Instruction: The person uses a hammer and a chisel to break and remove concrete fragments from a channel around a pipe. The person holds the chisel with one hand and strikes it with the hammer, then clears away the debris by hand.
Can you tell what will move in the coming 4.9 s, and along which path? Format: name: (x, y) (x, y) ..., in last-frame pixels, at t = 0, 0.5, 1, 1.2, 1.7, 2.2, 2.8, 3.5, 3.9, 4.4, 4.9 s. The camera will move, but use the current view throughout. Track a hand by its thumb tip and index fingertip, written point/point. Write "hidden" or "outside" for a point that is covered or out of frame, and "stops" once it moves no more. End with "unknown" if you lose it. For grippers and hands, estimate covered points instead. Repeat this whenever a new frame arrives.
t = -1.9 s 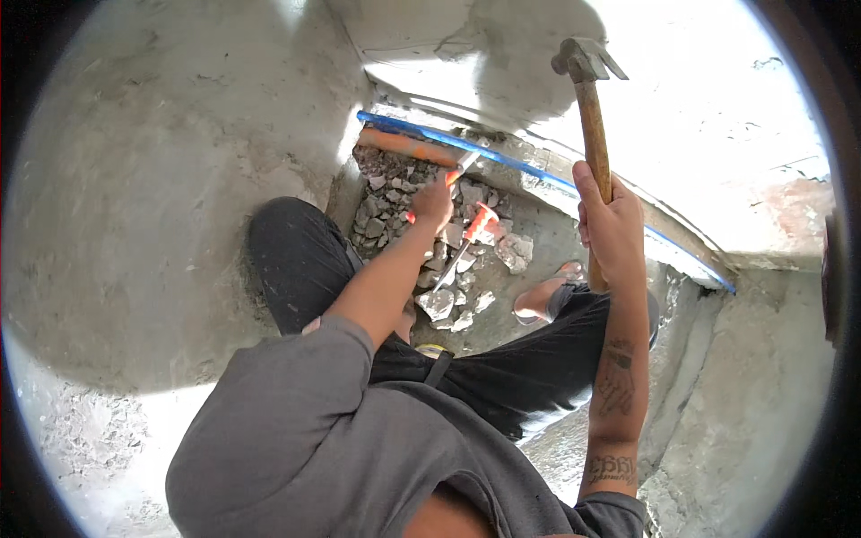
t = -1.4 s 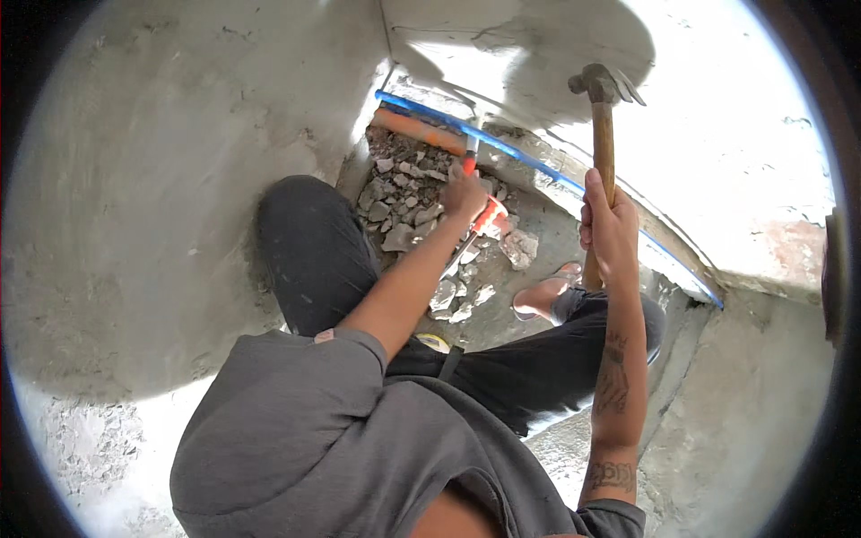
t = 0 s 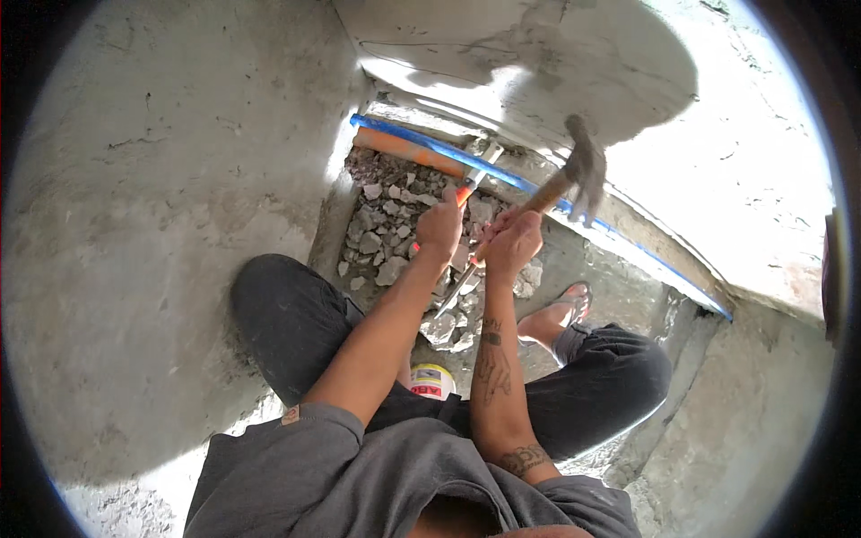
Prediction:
claw hammer with wooden handle: (541, 202) (595, 223) (596, 225) (524, 198) (558, 209) (516, 200) (524, 200) (545, 198) (500, 197) (686, 265) (705, 315)
flat chisel with orange handle: (461, 195) (462, 196) (465, 194) (466, 190) (452, 181) (459, 191) (464, 190) (453, 191) (449, 195) (446, 191) (435, 160)
left hand: (464, 204)/(447, 202) (461, 204)/(446, 203) (464, 201)/(450, 200) (455, 199)/(450, 193) (458, 191)/(439, 186) (445, 203)/(438, 198) (450, 201)/(444, 196) (436, 202)/(432, 199) (433, 206)/(430, 201) (443, 201)/(436, 196) (434, 176)/(417, 171)
right hand: (539, 215)/(500, 226) (584, 227)/(531, 221) (577, 225)/(534, 216) (528, 200)/(494, 228) (565, 221)/(520, 225) (525, 202)/(490, 219) (527, 198)/(489, 217) (545, 204)/(504, 224) (503, 193)/(476, 221) (710, 281)/(643, 261) (680, 302)/(660, 326)

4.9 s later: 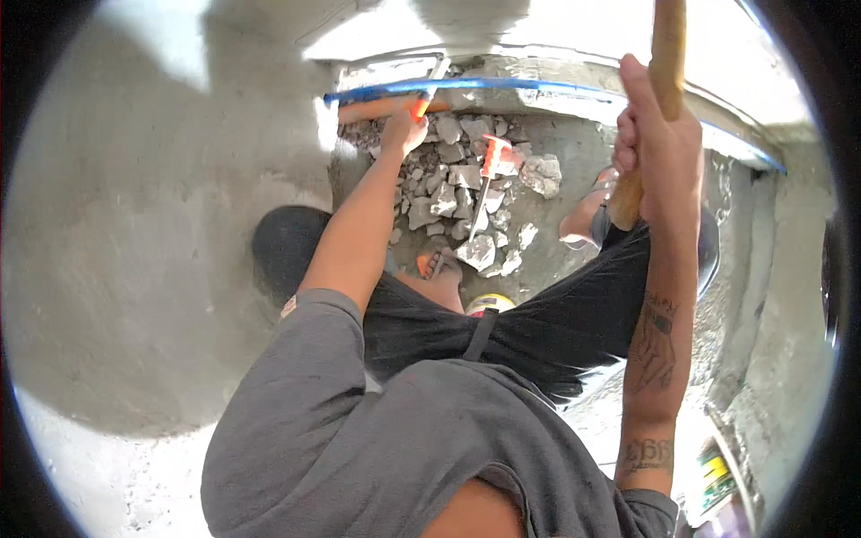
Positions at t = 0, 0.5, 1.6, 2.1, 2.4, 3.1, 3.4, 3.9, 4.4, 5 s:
claw hammer with wooden handle: (666, 74) (619, 69) (500, 94) (482, 103) (500, 104) (557, 39) (662, 21) (663, 51) (670, 56) (707, 93)
flat chisel with orange handle: (421, 105) (410, 122) (447, 118) (445, 114) (423, 106) (419, 124) (423, 109) (416, 111) (424, 107) (441, 109)
left hand: (425, 117)/(412, 121) (409, 140)/(398, 141) (437, 130)/(435, 133) (432, 126)/(431, 129) (417, 121)/(413, 122) (412, 139)/(408, 137) (414, 115)/(411, 117) (428, 125)/(419, 123) (432, 110)/(419, 112) (450, 110)/(438, 121)
right hand: (617, 69)/(630, 116) (576, 72)/(601, 119) (498, 96)/(479, 126) (490, 90)/(473, 123) (512, 102)/(481, 132) (610, 54)/(518, 62) unknown

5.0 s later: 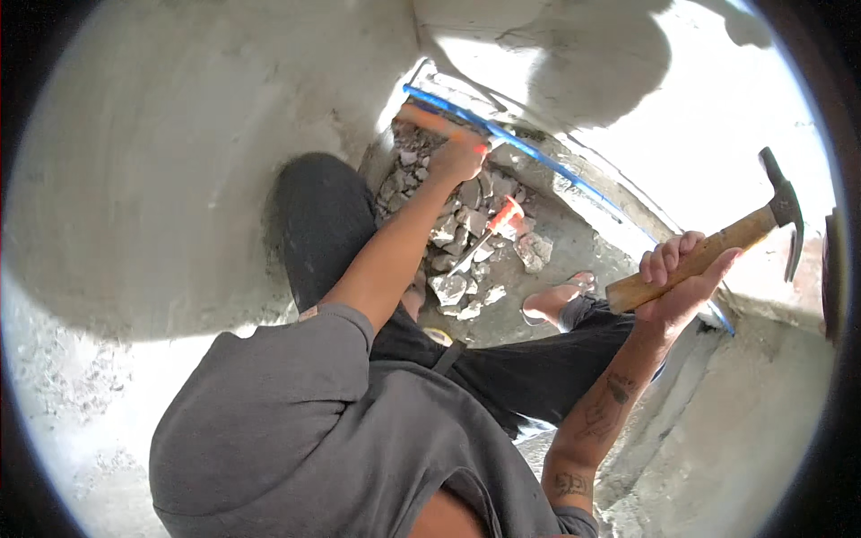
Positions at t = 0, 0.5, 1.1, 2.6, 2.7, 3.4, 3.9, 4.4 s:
claw hammer with wooden handle: (713, 250) (710, 237) (692, 201) (698, 216) (691, 200) (550, 195) (501, 187) (479, 177)
flat chisel with orange handle: (480, 149) (443, 140) (477, 170) (481, 177) (468, 174) (476, 177) (497, 169) (509, 176)
left hand: (489, 154)/(470, 157) (447, 140)/(424, 147) (480, 165)/(468, 176) (483, 189)/(480, 194) (477, 177)/(479, 187) (481, 174)/(491, 189) (501, 166)/(513, 179) (519, 174)/(535, 181)
right hand: (739, 258)/(688, 249) (732, 247)/(679, 243) (708, 212)/(653, 223) (696, 207)/(655, 225) (697, 207)/(652, 227) (544, 213)/(569, 247) (507, 207)/(540, 210) (484, 185)/(505, 178)

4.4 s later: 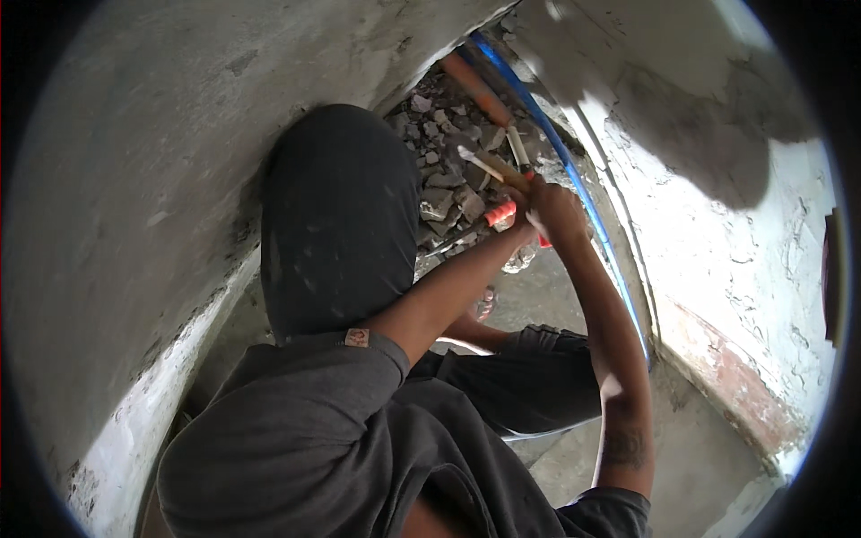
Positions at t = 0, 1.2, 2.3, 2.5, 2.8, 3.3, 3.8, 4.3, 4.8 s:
claw hammer with wooden handle: (513, 176) (512, 175) (514, 176) (504, 178) (503, 196) (514, 175) (522, 178) (521, 173) (491, 190)
left hand: (540, 179)/(549, 190) (554, 195)/(557, 194) (552, 192)/(555, 200) (539, 195)/(548, 204) (517, 189)/(532, 192) (518, 189)/(538, 195) (538, 190)/(558, 192) (552, 185)/(557, 189) (554, 196)/(559, 201)
right hand: (518, 190)/(537, 189) (526, 188)/(537, 183) (518, 191)/(538, 193) (524, 208)/(545, 202) (505, 214)/(537, 201) (512, 189)/(541, 192) (526, 193)/(548, 187) (509, 184)/(528, 180) (495, 203)/(519, 196)

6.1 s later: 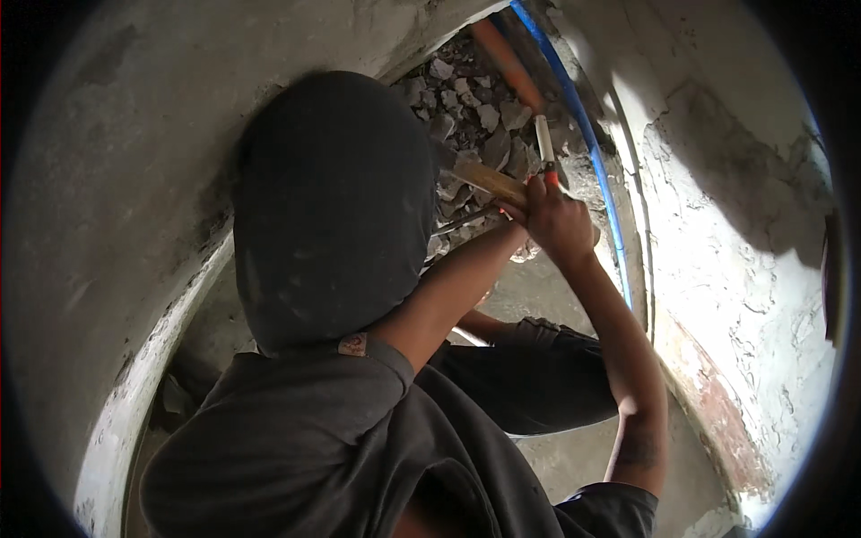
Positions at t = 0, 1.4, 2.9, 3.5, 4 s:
claw hammer with wooden handle: (500, 186) (527, 174) (507, 171) (529, 183) (538, 214)
left hand: (572, 195)/(568, 189) (587, 200)/(587, 193) (584, 200)/(578, 196) (586, 192)/(579, 190) (551, 172)/(537, 173)
right hand: (532, 202)/(554, 189) (535, 191)/(557, 188) (520, 193)/(545, 200) (549, 188)/(565, 183) (543, 246)/(577, 254)

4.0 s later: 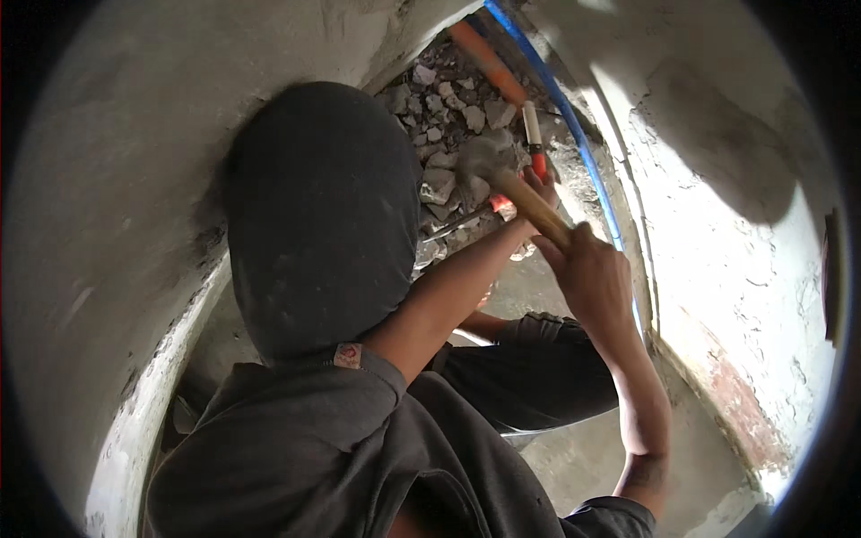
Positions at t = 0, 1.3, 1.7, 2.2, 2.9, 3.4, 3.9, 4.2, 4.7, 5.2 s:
claw hammer with wooden handle: (535, 210) (617, 515) (624, 526) (640, 515) (663, 489) (673, 481) (677, 476) (683, 478) (687, 475) (689, 469)
flat chisel with orange handle: (538, 161) (520, 105) (534, 115) (518, 112) (492, 79) (507, 87) (522, 86) (526, 118) (518, 111) (493, 123)
left hand: (546, 168)/(532, 171) (525, 113)/(503, 99) (531, 123)/(509, 107) (515, 123)/(498, 109) (492, 93)/(480, 95) (519, 100)/(509, 109) (523, 109)/(510, 103) (513, 119)/(501, 122) (515, 119)/(507, 126) (501, 140)/(487, 128)
right hand: (542, 242)/(577, 247) outside outside outside/(632, 537) (658, 534)/(658, 524) (671, 517)/(668, 503) (677, 511)/(673, 495) (679, 498)/(672, 483) (683, 498)/(676, 484) (686, 478)/(673, 472)

